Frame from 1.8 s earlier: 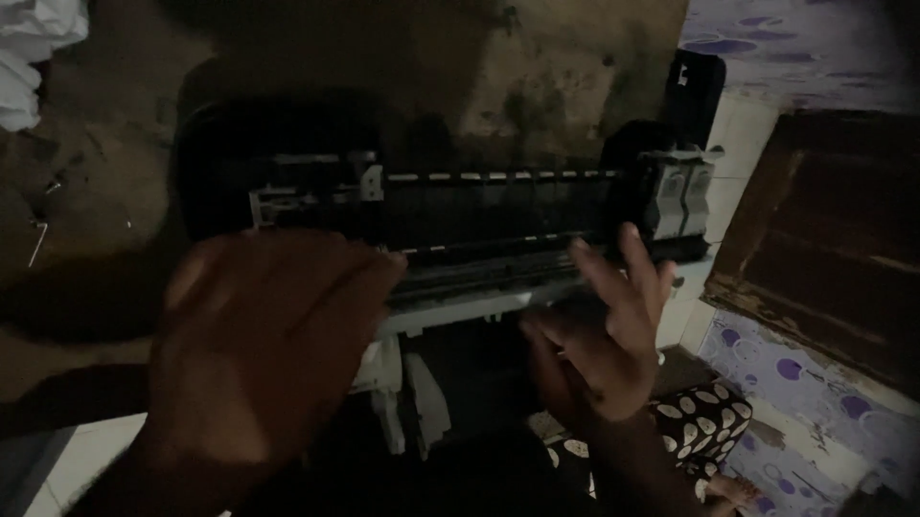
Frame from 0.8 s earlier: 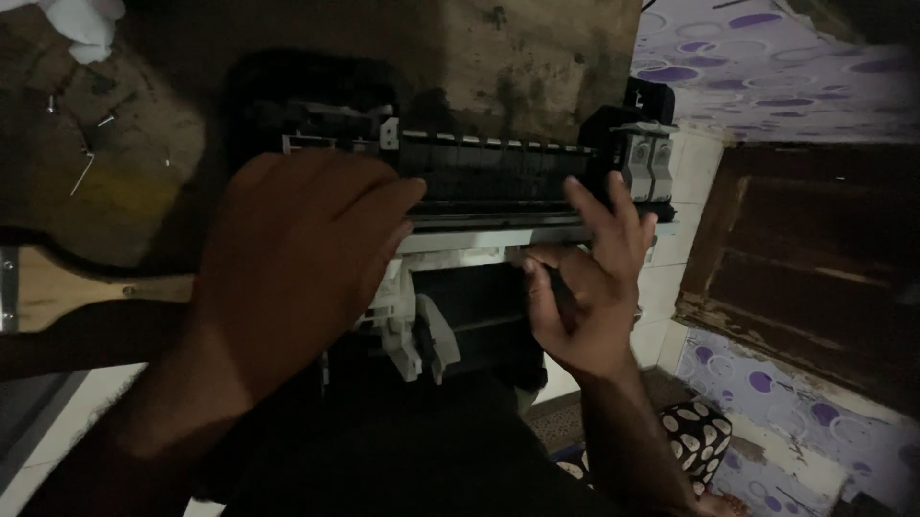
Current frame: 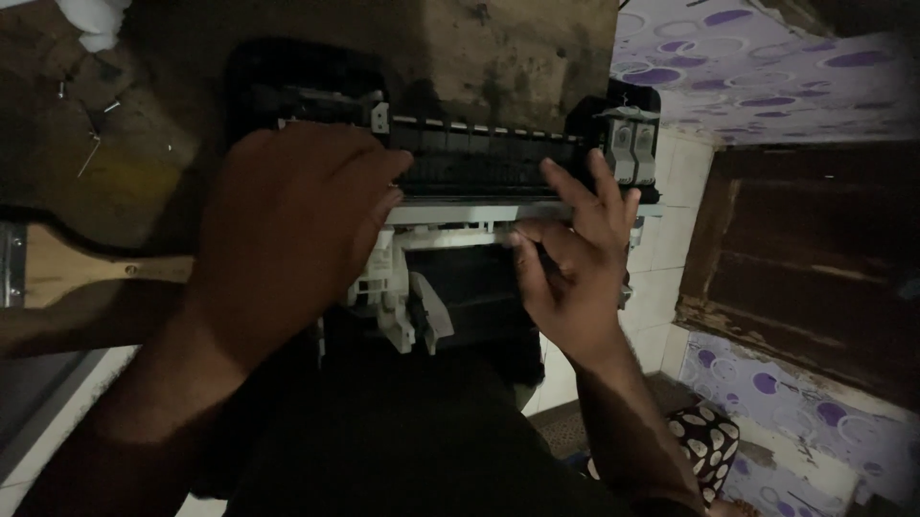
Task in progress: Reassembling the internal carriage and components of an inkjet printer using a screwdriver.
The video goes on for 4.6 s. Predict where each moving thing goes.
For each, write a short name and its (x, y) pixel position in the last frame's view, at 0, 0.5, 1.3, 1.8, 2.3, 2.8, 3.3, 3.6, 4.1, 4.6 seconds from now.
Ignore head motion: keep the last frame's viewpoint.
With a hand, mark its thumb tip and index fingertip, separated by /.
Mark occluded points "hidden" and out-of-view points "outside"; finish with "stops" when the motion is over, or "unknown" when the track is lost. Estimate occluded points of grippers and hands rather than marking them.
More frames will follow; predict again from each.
left hand: (394, 194)/(404, 165) (392, 198)/(403, 163) (393, 197)/(400, 164) (397, 204)/(411, 178) (396, 196)/(414, 165) (398, 203)/(406, 162) (399, 197)/(405, 162) (397, 194)/(406, 165) (398, 198)/(409, 164) (253, 165)/(277, 122)
right hand: (520, 235)/(512, 245) (512, 235)/(503, 236) (482, 233)/(503, 254) (512, 249)/(509, 193) (497, 239)/(528, 267) (498, 236)/(524, 250) (505, 223)/(531, 198) (500, 226)/(529, 175) (522, 272)/(581, 222) (537, 286)/(577, 256)

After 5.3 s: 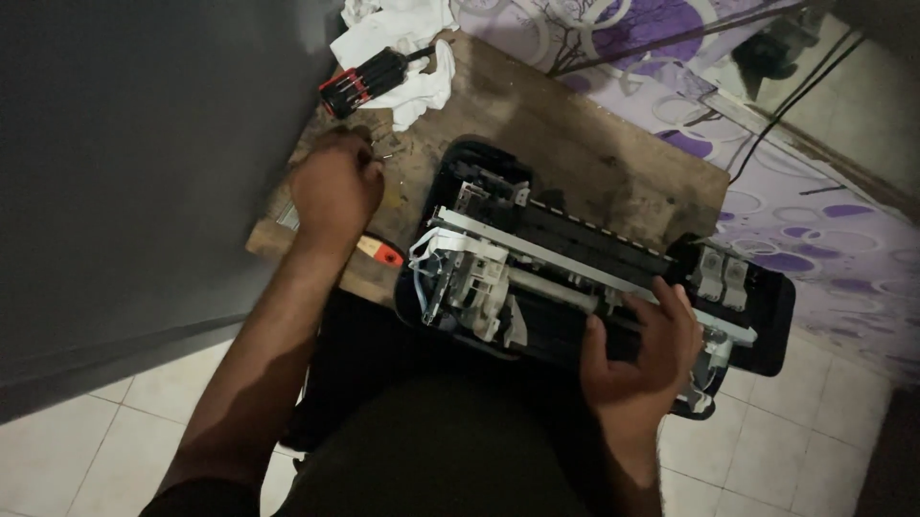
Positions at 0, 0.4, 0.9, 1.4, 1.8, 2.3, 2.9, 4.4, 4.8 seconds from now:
left hand: (373, 171)/(368, 162) (376, 166)/(386, 166) (517, 323)/(516, 328) (529, 322)/(528, 326) (387, 217)/(384, 202) (374, 219)/(366, 198) (368, 236)/(361, 215) (364, 250)/(360, 230) (365, 247)/(357, 232)
right hand: (597, 320)/(627, 295) (598, 330)/(618, 322) (522, 369)/(533, 364) (537, 359)/(539, 363) (605, 306)/(602, 303) (569, 274)/(560, 279) (563, 284)/(554, 273) (553, 291)/(573, 264) (556, 288)/(576, 257)

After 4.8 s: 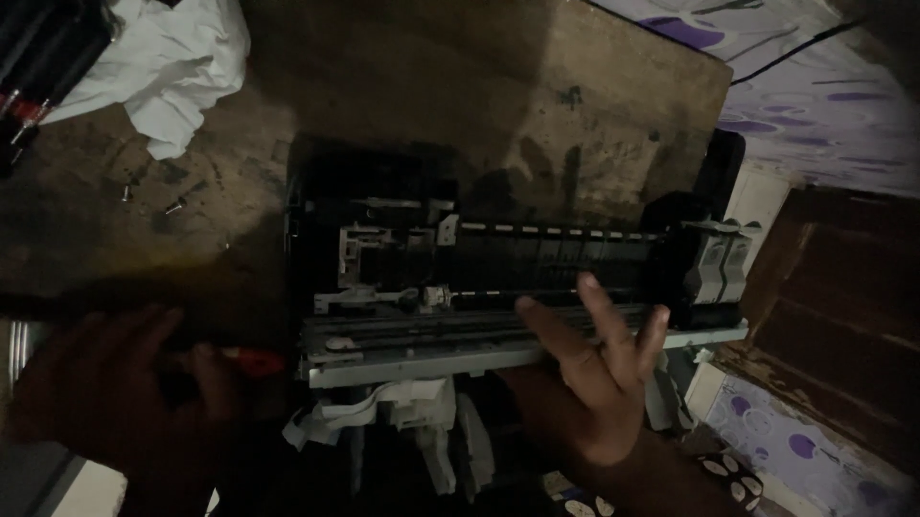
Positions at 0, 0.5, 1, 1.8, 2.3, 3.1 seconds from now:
left hand: (196, 344)/(173, 314) (196, 339)/(175, 312) (203, 341)/(186, 307) (167, 363)/(159, 331) (169, 372)/(160, 337) (172, 399)/(159, 389)
right hand: (503, 354)/(525, 309) (503, 356)/(505, 359) (503, 347)/(526, 302) (491, 366)/(527, 342) (533, 430)/(598, 386) (549, 458)/(571, 435)

